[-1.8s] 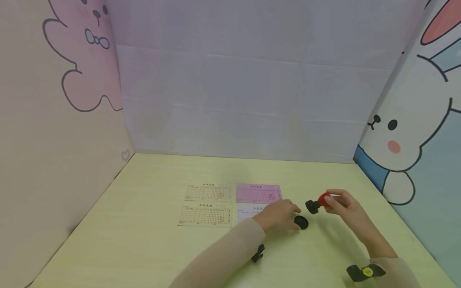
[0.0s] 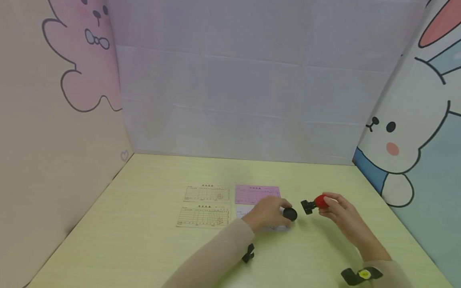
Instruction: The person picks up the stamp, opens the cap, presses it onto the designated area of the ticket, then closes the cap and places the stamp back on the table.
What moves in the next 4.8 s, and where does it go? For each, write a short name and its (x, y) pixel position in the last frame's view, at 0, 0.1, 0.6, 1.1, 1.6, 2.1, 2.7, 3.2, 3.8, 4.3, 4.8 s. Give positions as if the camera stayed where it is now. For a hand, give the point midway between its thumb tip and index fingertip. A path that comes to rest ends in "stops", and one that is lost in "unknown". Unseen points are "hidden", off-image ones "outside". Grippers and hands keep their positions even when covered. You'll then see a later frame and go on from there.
red-handled stamp: (315, 204) (312, 204) (298, 203) (288, 205) (281, 206) (276, 207) (272, 207) stops
black round stamp cap: (290, 214) (287, 213) (276, 209) (268, 207) (262, 207) stops
left hand: (291, 216) (288, 215) (278, 211) (269, 208) (264, 209) (261, 208) (260, 208) (262, 206) stops
right hand: (321, 196) (318, 196) (305, 193) (295, 196) (288, 200) (284, 204) (279, 205) stops

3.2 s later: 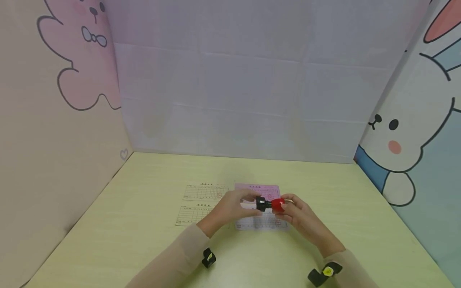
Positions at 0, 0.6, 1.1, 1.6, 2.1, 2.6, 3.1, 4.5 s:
red-handled stamp: (272, 205) (272, 204) (271, 204) (271, 204) (271, 204) (272, 205) (273, 205) (299, 211)
black round stamp cap: (259, 204) (259, 203) (258, 203) (258, 204) (258, 203) (259, 204) (261, 205) (295, 219)
left hand: (261, 205) (262, 203) (261, 203) (262, 204) (261, 204) (262, 204) (262, 205) (234, 202)
right hand: (279, 203) (280, 202) (279, 202) (279, 203) (278, 203) (280, 203) (282, 202) (296, 202)

